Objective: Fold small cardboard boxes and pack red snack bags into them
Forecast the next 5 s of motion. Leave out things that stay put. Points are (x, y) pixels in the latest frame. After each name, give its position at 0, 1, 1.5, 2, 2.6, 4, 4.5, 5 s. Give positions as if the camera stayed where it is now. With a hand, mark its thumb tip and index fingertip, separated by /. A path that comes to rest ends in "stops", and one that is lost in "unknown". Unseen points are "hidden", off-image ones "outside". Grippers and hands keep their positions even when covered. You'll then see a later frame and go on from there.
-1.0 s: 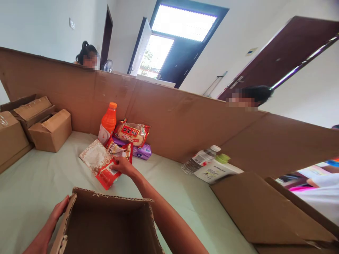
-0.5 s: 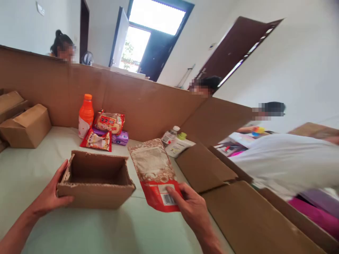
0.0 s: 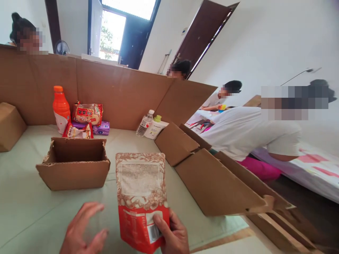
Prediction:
small cardboard box: (75, 166) (75, 166) (75, 166) (75, 166) (78, 170) (78, 168) (77, 169) (72, 179)
red and beige Three Squirrels pouch: (142, 200) (110, 237) (108, 232) (148, 177) (74, 167) (75, 159) hidden hidden
left hand: (108, 227)/(105, 201) (92, 208)/(97, 207) (99, 218)/(93, 220) (57, 191)/(58, 173) (47, 174)/(58, 170) (57, 165)/(52, 153) (60, 166)/(63, 151) (54, 205)/(59, 179)
right hand: (154, 216)/(155, 224) (124, 218)/(120, 219) (146, 225)/(127, 205) (148, 178)/(145, 173) (72, 170)/(77, 172) (94, 162)/(97, 139) (95, 168)/(90, 162) (95, 170)/(86, 164)

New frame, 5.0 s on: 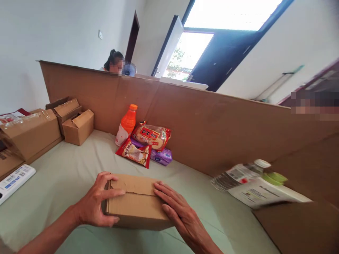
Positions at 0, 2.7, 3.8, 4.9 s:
small cardboard box: (139, 202) hidden (66, 144) (66, 144)
small cardboard box: (299, 229) (250, 204) (143, 210) hidden
small red snack bag: (135, 152) (135, 152) (137, 149) (182, 194)
left hand: (111, 216)/(125, 194) (140, 227)/(146, 209) (117, 215)/(112, 172) unknown
right hand: (162, 205)/(151, 190) (278, 213)/(261, 200) (151, 156)/(147, 153) (195, 207)/(195, 221)

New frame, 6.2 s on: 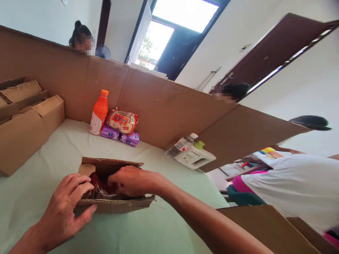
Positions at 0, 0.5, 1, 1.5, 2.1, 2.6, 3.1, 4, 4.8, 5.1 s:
small cardboard box: (114, 189) (111, 188) (111, 186) (106, 187) (66, 128) (62, 119) stops
small red snack bag: (101, 188) (120, 182) (120, 182) hidden hidden hidden hidden hidden hidden hidden
small cardboard box: (262, 229) (262, 229) (262, 229) (262, 229) (262, 229) (262, 229) (279, 249) (123, 185) (120, 187) (123, 179)
red rice cracker bag: (122, 121) (122, 121) (122, 121) (122, 121) (122, 121) (122, 121) (122, 121) (122, 121) (127, 123) (172, 124)
left hand: (89, 198)/(94, 190) (87, 192)/(87, 175) (84, 187)/(80, 167) (83, 205)/(95, 182) (67, 131)/(61, 124) (74, 136)/(61, 125) unknown
right hand: (120, 190)/(113, 191) (141, 206)/(135, 180) (135, 187)/(135, 160) (128, 189)/(121, 171) (104, 189)/(99, 184) (101, 190)/(99, 183) (273, 221)/(280, 213) (146, 195)/(149, 199) (130, 125)/(132, 125) (172, 130)/(174, 134)

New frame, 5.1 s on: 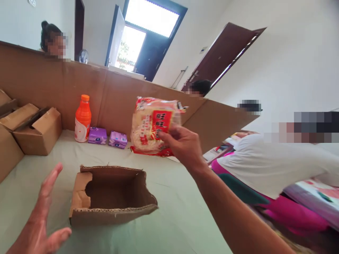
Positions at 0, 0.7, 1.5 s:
small cardboard box: (112, 195) (113, 207) (115, 202)
red rice cracker bag: (155, 127) (107, 191) (116, 197)
left hand: (73, 218)/(62, 175) (73, 216)/(78, 220) (87, 215)/(86, 189)
right hand: (156, 133)/(158, 137) (134, 194)/(137, 203) (147, 223)/(140, 194)

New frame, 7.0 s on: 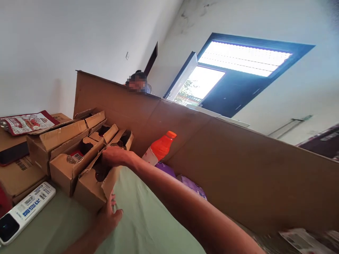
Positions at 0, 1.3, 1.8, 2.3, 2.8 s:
small cardboard box: (97, 183) (98, 172) stops
red rice cracker bag: (102, 169) (167, 187) stops
left hand: (118, 211)/(112, 187) (117, 204)/(111, 185) (115, 207)/(110, 187) stops
right hand: (106, 163)/(103, 166) (186, 165)/(180, 164) (126, 139)/(122, 141) (125, 144)/(125, 142) (121, 135)/(123, 133)

